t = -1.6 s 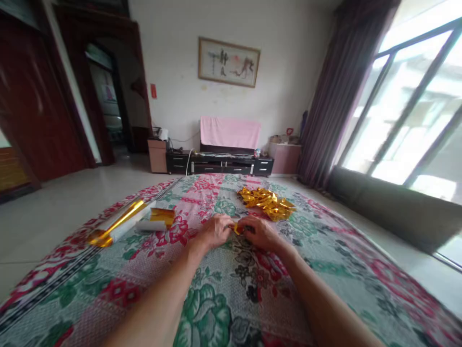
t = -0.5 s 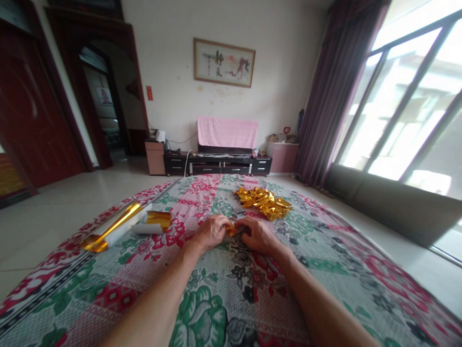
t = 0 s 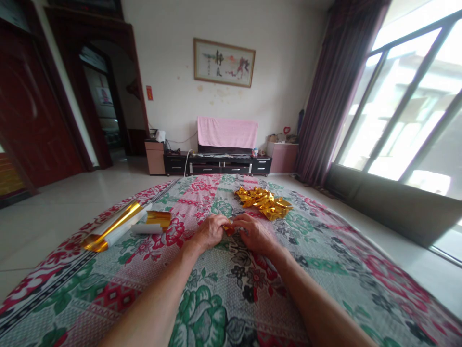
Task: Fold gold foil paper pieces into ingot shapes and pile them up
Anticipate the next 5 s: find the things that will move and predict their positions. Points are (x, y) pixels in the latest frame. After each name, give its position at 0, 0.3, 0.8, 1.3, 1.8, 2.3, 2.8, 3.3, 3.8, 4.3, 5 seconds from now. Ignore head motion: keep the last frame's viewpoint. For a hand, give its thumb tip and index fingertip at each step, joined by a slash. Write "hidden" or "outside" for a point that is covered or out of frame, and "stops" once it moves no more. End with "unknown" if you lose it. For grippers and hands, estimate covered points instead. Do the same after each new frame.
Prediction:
left hand: (220, 227)/(232, 226) (221, 229)/(231, 232) (221, 230)/(231, 232) (222, 229)/(231, 226) (223, 231)/(230, 230) (224, 230)/(230, 229) (226, 230)/(231, 233) (227, 232)/(231, 233) (229, 228)/(229, 231) stops
right hand: (245, 233)/(229, 226) (240, 232)/(230, 235) (234, 232)/(230, 237) (233, 234)/(230, 235) (234, 233)/(230, 235) (235, 233)/(233, 235) (239, 228)/(233, 232) (237, 230)/(234, 234) (238, 231)/(233, 234) (238, 231)/(233, 229) (240, 232)/(231, 229)

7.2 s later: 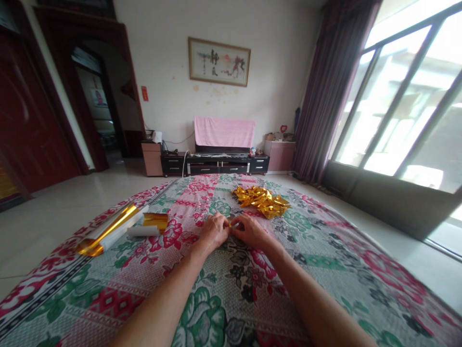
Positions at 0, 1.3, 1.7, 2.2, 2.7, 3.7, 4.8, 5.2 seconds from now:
left hand: (227, 227)/(227, 227) (226, 228)/(229, 229) (224, 227)/(228, 227) (220, 226)/(228, 224) (226, 226)/(229, 224) (215, 223)/(225, 214) (223, 225)/(227, 224) (225, 225)/(228, 228)

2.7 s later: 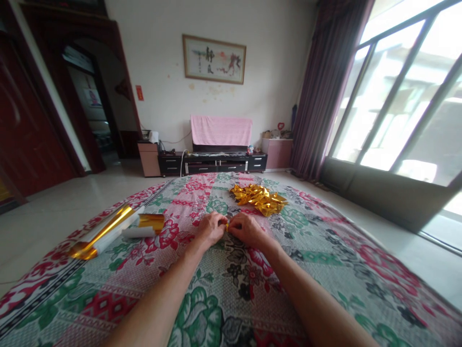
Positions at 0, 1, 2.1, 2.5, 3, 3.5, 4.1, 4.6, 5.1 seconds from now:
left hand: (223, 225)/(226, 223) (212, 222)/(222, 213) (221, 224)/(225, 222) (223, 224)/(226, 227) (224, 226)/(227, 231) (224, 223)/(226, 228) (222, 224)/(225, 228) (221, 220)/(222, 225) (221, 220)/(224, 220)

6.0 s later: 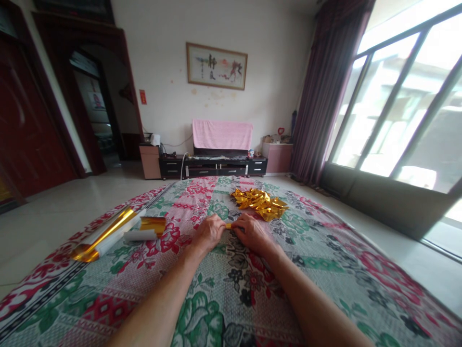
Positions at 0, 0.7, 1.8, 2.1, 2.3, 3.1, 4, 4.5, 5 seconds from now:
left hand: (225, 226)/(226, 231) (224, 221)/(228, 220) (226, 221)/(230, 220) (227, 222)/(232, 221) (227, 223)/(231, 219) (226, 223)/(231, 220) (227, 221)/(228, 224) (227, 223)/(229, 223) (226, 221)/(229, 220)

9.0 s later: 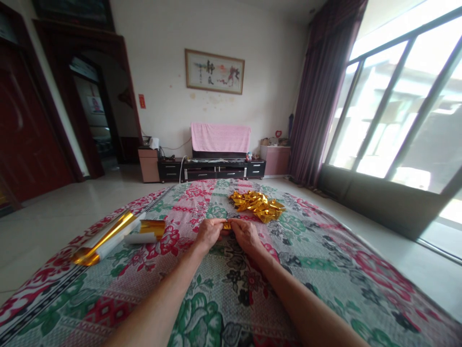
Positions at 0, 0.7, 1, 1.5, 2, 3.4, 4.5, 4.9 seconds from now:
right hand: (234, 223)/(226, 220) (234, 223)/(226, 222) (234, 223)/(226, 223) (234, 223)/(226, 222) (233, 224)/(225, 221) (233, 224)/(227, 229) stops

